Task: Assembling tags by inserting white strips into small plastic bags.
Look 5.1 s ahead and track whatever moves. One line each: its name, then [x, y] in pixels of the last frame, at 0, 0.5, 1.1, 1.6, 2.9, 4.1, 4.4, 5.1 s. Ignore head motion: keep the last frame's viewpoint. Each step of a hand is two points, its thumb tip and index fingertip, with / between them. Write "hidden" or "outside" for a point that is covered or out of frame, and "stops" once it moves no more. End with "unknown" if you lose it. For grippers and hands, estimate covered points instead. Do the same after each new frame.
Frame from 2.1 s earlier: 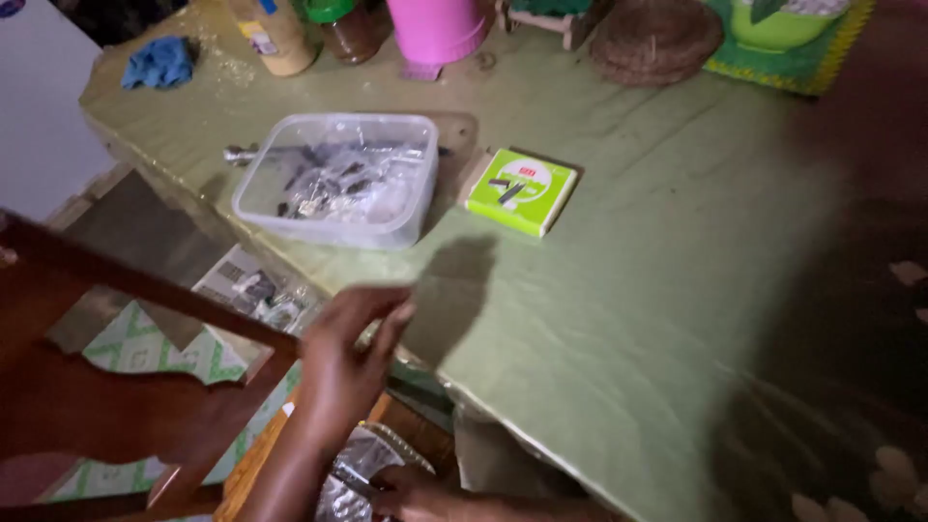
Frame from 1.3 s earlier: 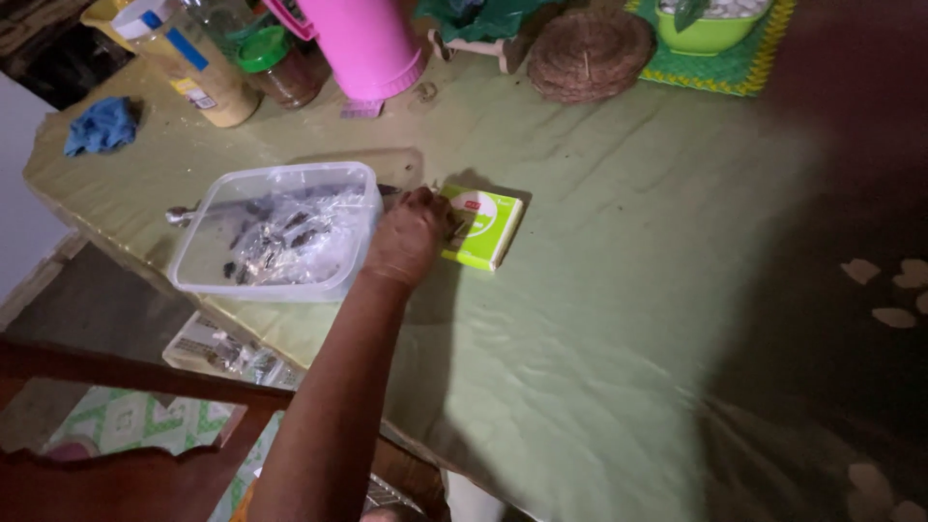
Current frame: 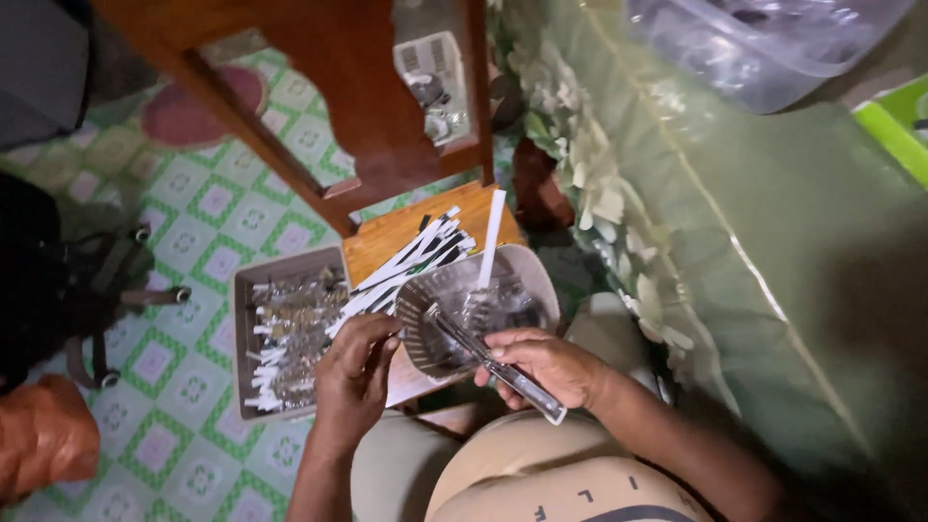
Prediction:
metal stapler: [496, 365] [490, 384] [477, 393] [490, 399] [490, 399] [476, 394] [479, 399] [479, 386]
left hand: [392, 341]/[395, 327] [363, 348]/[368, 338] [384, 375]/[394, 364] [438, 371]/[427, 384] [443, 371]/[446, 374] [434, 403]/[434, 382] [426, 386]/[443, 367] [452, 383]/[435, 365]
right hand: [496, 355]/[480, 350] [490, 373]/[466, 374] [471, 382]/[455, 391] [470, 381]/[461, 389] [468, 382]/[455, 385] [468, 386]/[450, 383] [467, 387]/[459, 397] [472, 381]/[467, 360]

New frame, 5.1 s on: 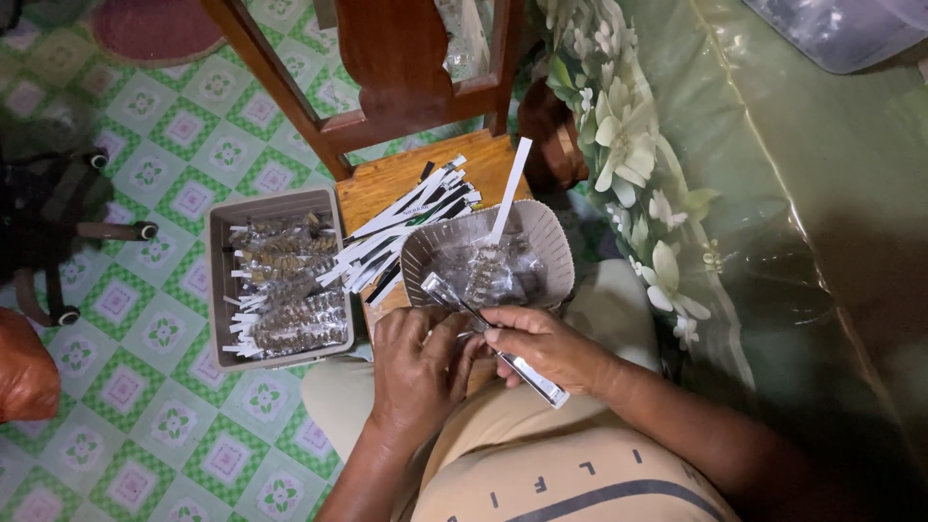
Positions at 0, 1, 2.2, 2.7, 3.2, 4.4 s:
left hand: [478, 335]/[462, 315] [472, 329]/[460, 329] [485, 357]/[473, 337] [467, 351]/[463, 326] [471, 332]/[471, 323] [475, 338]/[483, 327]
right hand: [490, 334]/[480, 313] [490, 335]/[479, 319] [487, 332]/[477, 318] [489, 338]/[478, 332] stops

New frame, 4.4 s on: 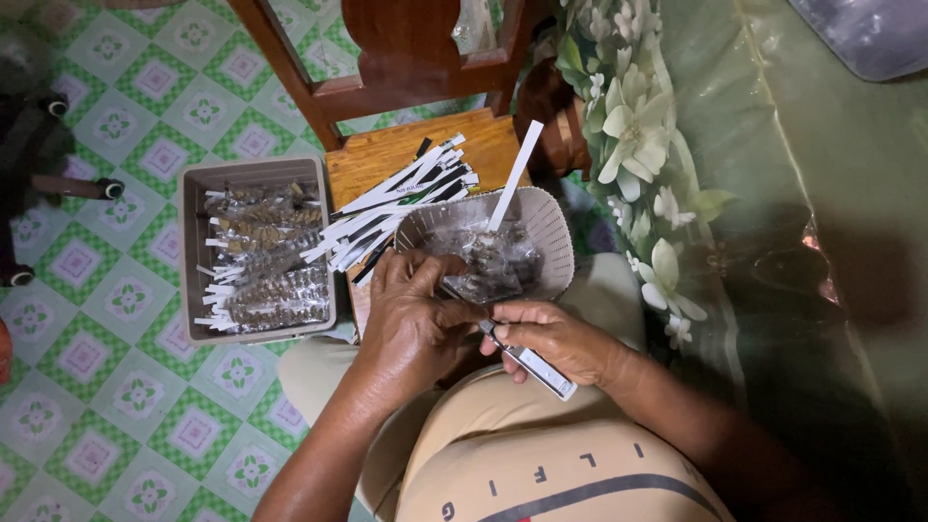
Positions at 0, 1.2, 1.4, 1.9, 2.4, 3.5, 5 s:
left hand: [477, 331]/[488, 321] [460, 334]/[491, 322] [463, 332]/[497, 317] [462, 334]/[490, 310] [441, 326]/[440, 308] [465, 344]/[482, 321] [484, 323]/[468, 327]

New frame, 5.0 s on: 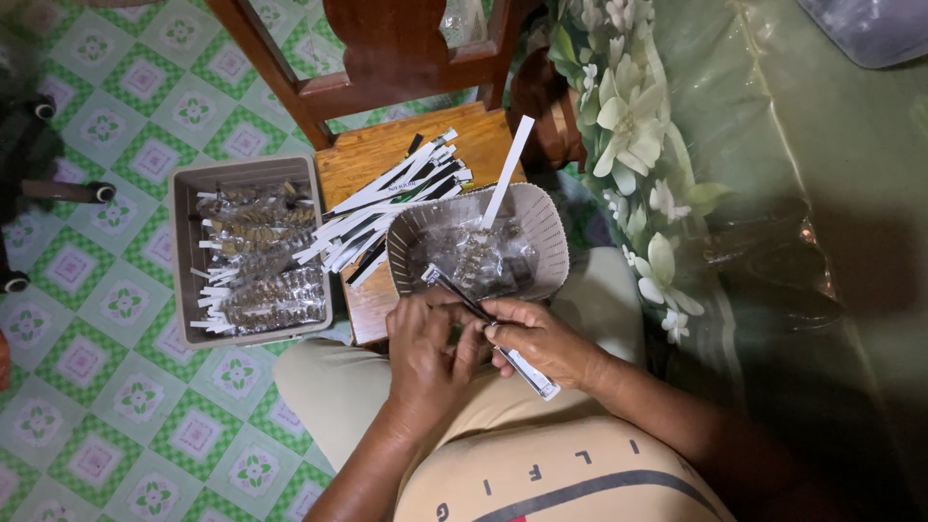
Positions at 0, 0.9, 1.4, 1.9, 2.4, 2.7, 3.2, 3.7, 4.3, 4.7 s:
metal stapler: [490, 329] [490, 329] [484, 325] [478, 322] [468, 318] [464, 321] [455, 330] stops
left hand: [478, 325]/[462, 329] [486, 351]/[471, 322] [462, 315]/[424, 284] [473, 322]/[456, 299] [431, 307]/[435, 274] [436, 314]/[439, 283] [451, 339]/[451, 307] [452, 338]/[451, 308] [436, 323]/[436, 298] [429, 319]/[433, 294]
right hand: [486, 330]/[477, 307] [490, 320]/[475, 309] [494, 320]/[476, 305] [488, 329]/[474, 311] [482, 328]/[469, 325] [472, 329]/[459, 327] [457, 336]/[464, 353] [459, 337]/[467, 355] [462, 334]/[463, 355] [467, 337]/[462, 356]

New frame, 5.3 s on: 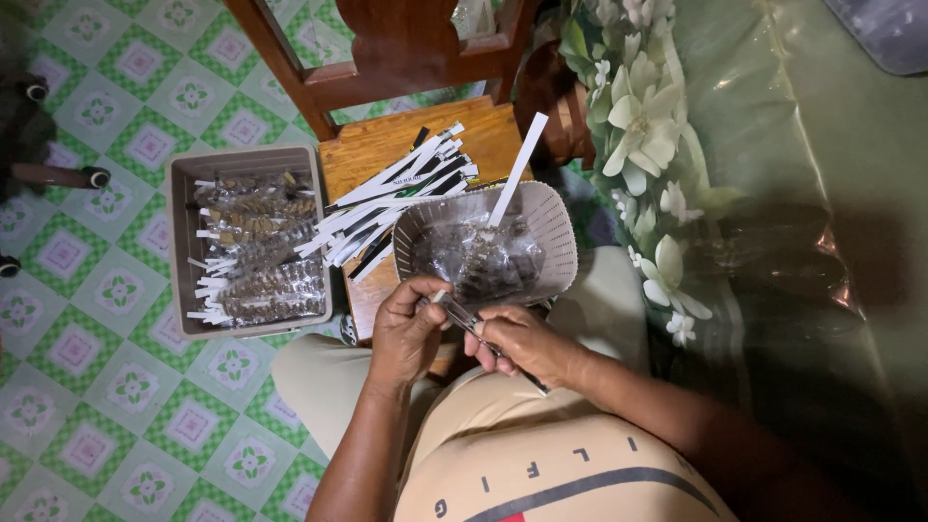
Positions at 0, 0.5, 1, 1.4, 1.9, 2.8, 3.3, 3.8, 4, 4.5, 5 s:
metal stapler: [481, 334] [487, 338] [493, 344] [496, 348] [501, 354] [504, 348] [511, 351] stops
long strip of staples: hidden hidden hidden hidden hidden hidden hidden hidden hidden [431, 323] [482, 329]
left hand: [442, 307]/[446, 286] [441, 297]/[448, 280] [440, 299]/[450, 282] [443, 299]/[453, 282] [447, 305]/[456, 284] [495, 361]/[499, 334] [520, 371]/[514, 337] [399, 344]/[390, 326] [401, 336]/[395, 326] [422, 332]/[421, 315] [468, 333]/[463, 318]
right hand: [476, 327]/[467, 348] [475, 323]/[465, 340] [486, 334]/[464, 338] [495, 342]/[469, 342] [502, 353]/[469, 345] [515, 335]/[483, 316] [513, 334]/[485, 318] [509, 327]/[472, 312] [507, 327]/[470, 313] [509, 331]/[471, 318] [509, 332]/[480, 316]

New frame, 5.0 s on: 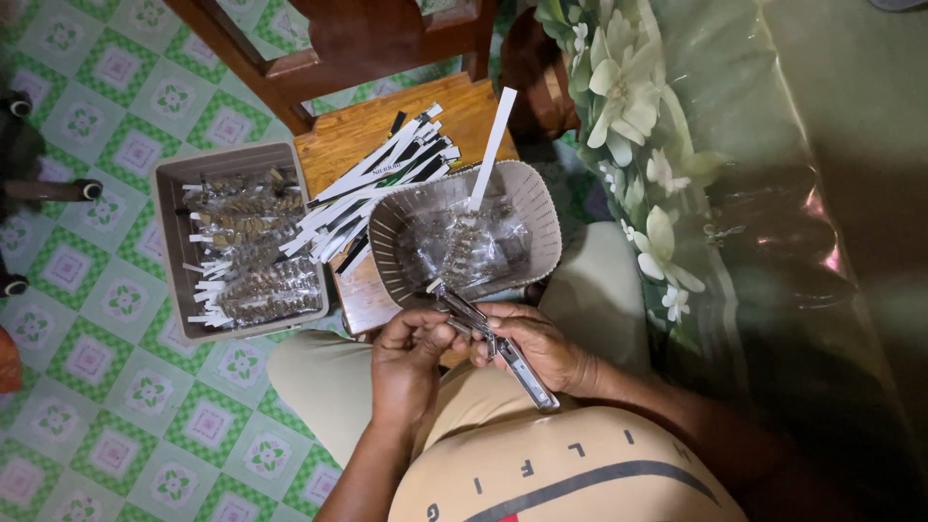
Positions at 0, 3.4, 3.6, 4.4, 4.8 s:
long strip of staples: [458, 326] outside outside hidden hidden
short strip of staples: hidden outside [785, 149] [394, 305] hidden
left hand: [448, 329]/[442, 315] outside [772, 156]/[780, 136] [394, 322]/[390, 298] [451, 354]/[459, 338]

